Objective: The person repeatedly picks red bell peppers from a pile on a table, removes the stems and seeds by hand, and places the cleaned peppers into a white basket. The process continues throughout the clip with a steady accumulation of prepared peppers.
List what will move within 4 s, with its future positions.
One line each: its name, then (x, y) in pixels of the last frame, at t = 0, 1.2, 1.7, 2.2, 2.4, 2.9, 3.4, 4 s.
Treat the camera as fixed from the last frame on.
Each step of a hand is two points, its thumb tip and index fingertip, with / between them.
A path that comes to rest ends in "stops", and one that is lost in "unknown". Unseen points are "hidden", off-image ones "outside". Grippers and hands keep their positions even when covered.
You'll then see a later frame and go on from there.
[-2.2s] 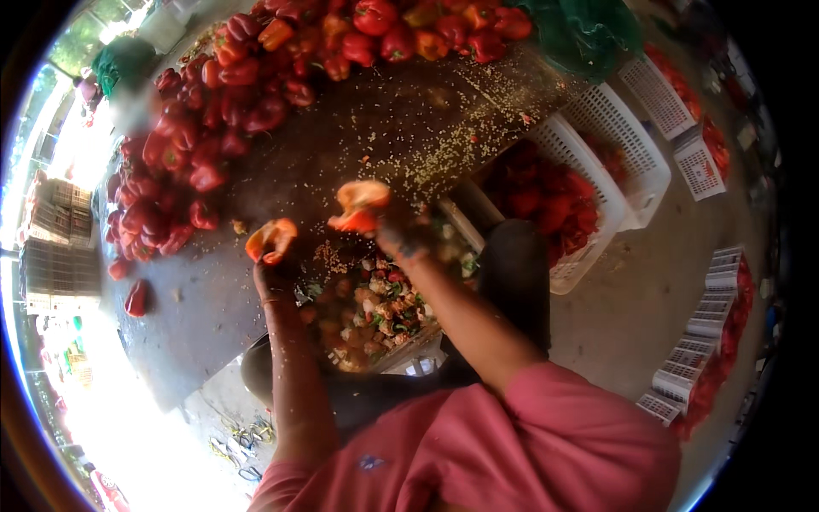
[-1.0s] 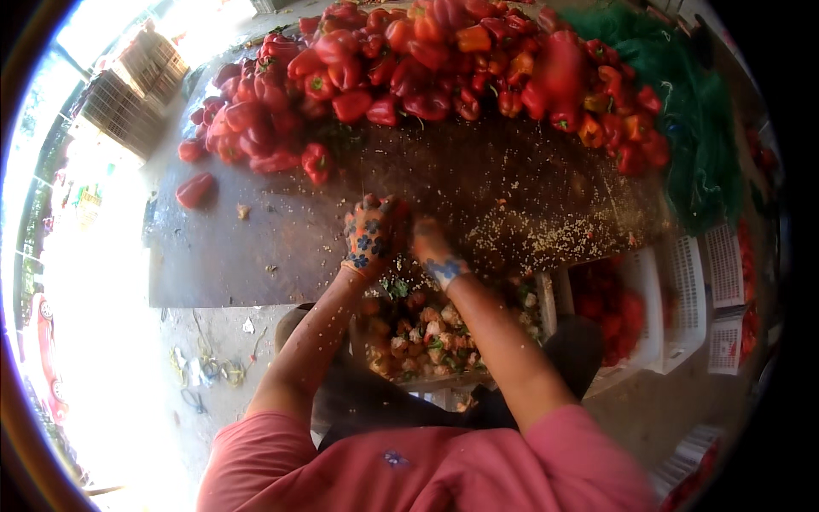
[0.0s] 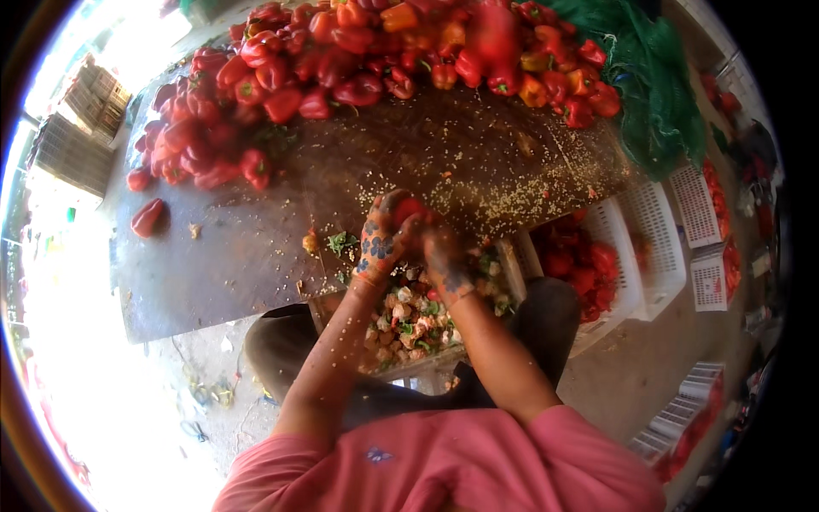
small red bell pepper: (256, 169) (303, 210) (342, 218) (374, 195) (481, 217) hidden hidden hidden
long red bell pepper: (218, 175) (218, 175) (218, 175) (218, 175) (218, 175) (203, 194) (352, 234) (355, 210)
left hand: (403, 211)/(403, 197) (308, 184)/(304, 183) (342, 187)/(341, 200) (354, 167)/(370, 175) (415, 198)/(413, 176) (238, 166)/(229, 169) (388, 224)/(381, 208) (381, 161)/(372, 183)
right hand: (412, 228)/(413, 216) (436, 229)/(434, 211) (359, 219)/(362, 212) (444, 254)/(444, 232) (504, 237)/(497, 212) (549, 228)/(548, 216) (397, 226)/(396, 208) (402, 201)/(405, 199)

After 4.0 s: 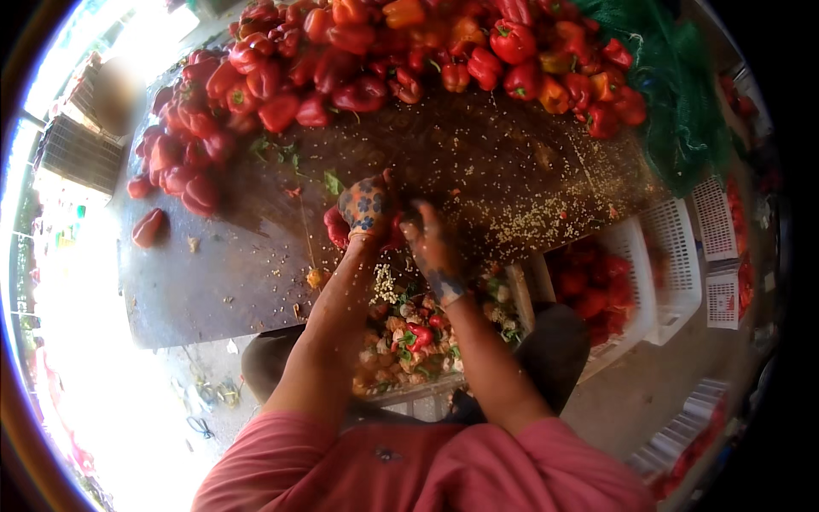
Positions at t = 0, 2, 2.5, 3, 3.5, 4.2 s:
long red bell pepper: (362, 227) (413, 286) (323, 211) hidden hidden hidden
red bell pepper: (522, 81) (522, 81) (522, 81) (529, 72) (470, 177) (460, 233)
left hand: (393, 170)/(384, 193) (442, 290)/(435, 270) (324, 215)/(340, 215) (534, 97)/(532, 74) (469, 163)/(454, 148) (472, 204)/(465, 204)
right hand: (414, 218)/(418, 215) (437, 278)/(442, 251) (618, 260)/(619, 248) (597, 252)/(599, 241) (512, 208)/(512, 183) (465, 239)/(474, 229)

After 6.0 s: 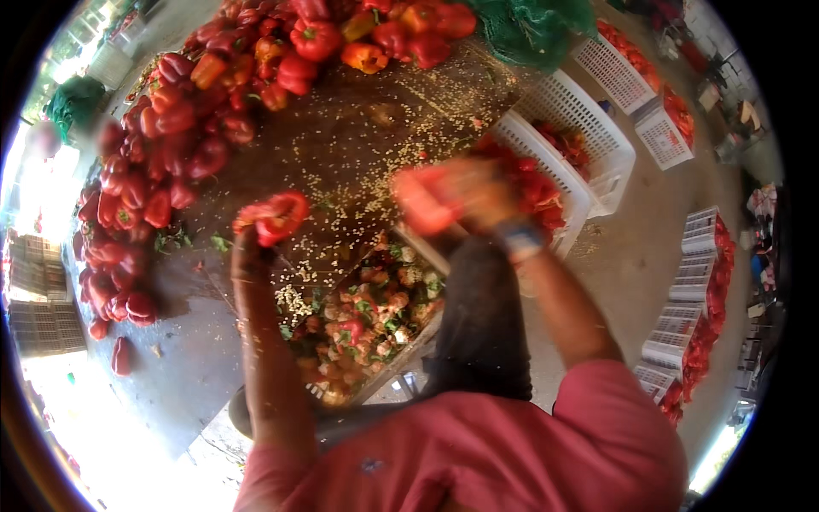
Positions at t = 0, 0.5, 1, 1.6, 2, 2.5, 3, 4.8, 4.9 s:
large round red bell pepper: (315, 38) (315, 38) (315, 38) (320, 38) (266, 217) (303, 207) (308, 224) (325, 216) (331, 210)
left hand: (253, 217)/(266, 208) (223, 216)/(211, 205) (370, 318)/(379, 301) (291, 268)/(282, 245) (273, 221)/(257, 204) (325, 152)/(317, 164) (313, 167)/(310, 181) (296, 195)/(284, 189) (308, 187)/(297, 179)
right hand: (449, 187)/(442, 181) (549, 177)/(540, 164) (472, 144)/(478, 131) (319, 34)/(324, 31) (294, 215)/(292, 204) (336, 216)/(327, 213) (324, 225)/(323, 226) (475, 124)/(466, 118) (505, 128)/(496, 121)

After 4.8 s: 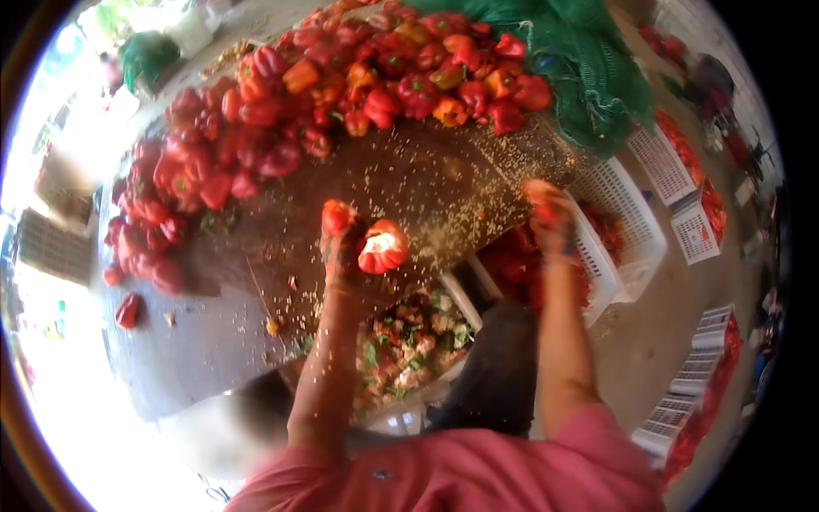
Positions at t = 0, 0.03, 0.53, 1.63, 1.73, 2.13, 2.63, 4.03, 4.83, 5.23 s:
large round red bell pepper: (381, 247) (388, 243) (563, 251) hidden hidden hidden hidden hidden hidden hidden
ribbed dark red bell pepper: (417, 95) (417, 95) (415, 82) (399, 251) (397, 250) (396, 238) (360, 267) hidden hidden hidden
orange bell pepper: (449, 111) (449, 111) (449, 111) (449, 111) (449, 111) (449, 111) (449, 111) (446, 105) (408, 226) (396, 225)
left hand: (366, 221)/(356, 212) (380, 217)/(371, 206) (427, 101)/(408, 71) (393, 222)/(386, 223) (394, 217)/(386, 223) (402, 207)/(393, 217) (356, 254)/(349, 233) (372, 345)/(375, 320) (398, 214)/(401, 208) (366, 230)/(369, 222)
right hand: (537, 199)/(530, 190) (562, 208)/(555, 200) (555, 282)/(551, 272) (410, 250)/(412, 229) (408, 249)/(412, 232) (437, 224)/(438, 220) (372, 264)/(379, 237) (449, 113)/(444, 98) (419, 210)/(412, 201) (414, 205)/(416, 201)

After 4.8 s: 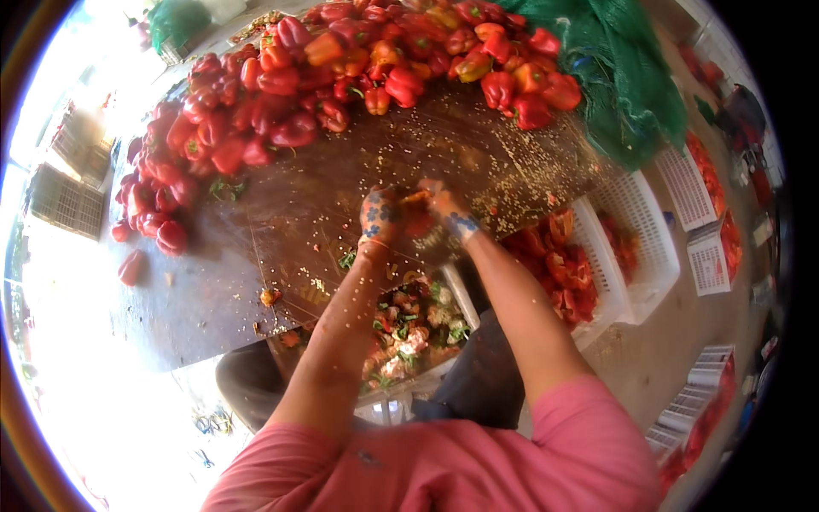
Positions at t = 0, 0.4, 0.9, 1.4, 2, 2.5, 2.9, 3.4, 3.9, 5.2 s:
orange bell pepper: (412, 211) (401, 210) (426, 164) hidden hidden hidden hidden hidden hidden hidden
yellow-green and orange bell pepper: (473, 67) (473, 67) (473, 67) (469, 67) (360, 225) (372, 223) (358, 213) (316, 232) (576, 189) hidden
bright red bell pepper: (498, 90) (498, 90) (498, 90) (498, 90) (498, 90) (498, 90) (498, 90) (498, 90) (498, 90) (353, 273)
left hand: (405, 199)/(408, 193) (370, 212)/(374, 203) (412, 158)/(432, 158) (470, 74)/(459, 54) (351, 225)/(352, 205) (374, 186)/(371, 204) (341, 179)/(351, 190) (304, 216)/(311, 218) (479, 150)/(468, 124) (360, 250)/(358, 245)
right hand: (427, 196)/(421, 187) (424, 191)/(426, 188) (639, 216)/(635, 210) (615, 264)/(615, 254) (384, 229)/(386, 226) (394, 233)/(389, 234) (404, 211)/(412, 191) (379, 221)/(375, 221) (596, 195)/(576, 184) (375, 274)/(384, 256)

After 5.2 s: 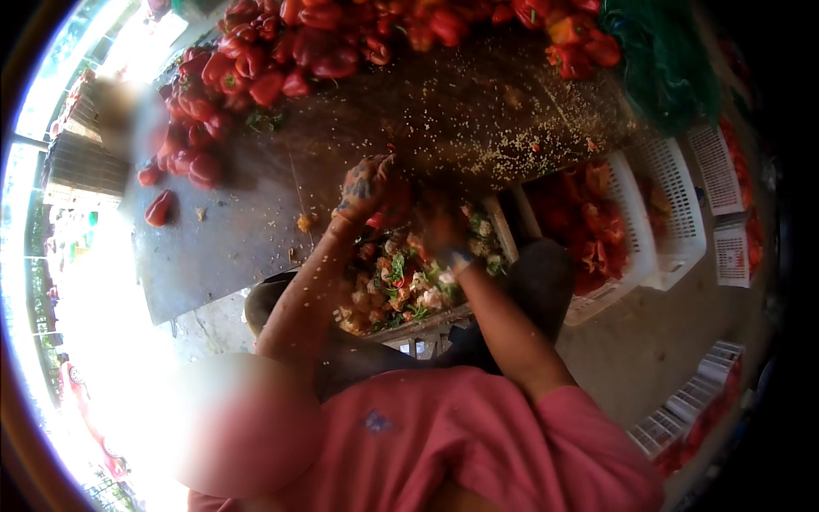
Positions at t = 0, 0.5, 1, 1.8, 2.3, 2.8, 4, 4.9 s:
bright red bell pepper: (390, 205) (392, 203) (400, 181) (406, 206) (361, 139) (474, 177) (604, 181) hidden
left hand: (401, 177)/(398, 174) (404, 130)/(392, 149) (362, 177)/(349, 167) (358, 256)/(364, 245) (364, 193)/(368, 180) (497, 246)/(516, 207) (425, 265)/(436, 234) (390, 284)/(386, 266)
right hand: (414, 204)/(424, 187) (414, 203)/(427, 191) (402, 191)/(415, 160) (421, 214)/(417, 187) (470, 194)/(449, 185) (511, 197)/(503, 186) (609, 192)/(611, 187) (579, 215)/(584, 207)

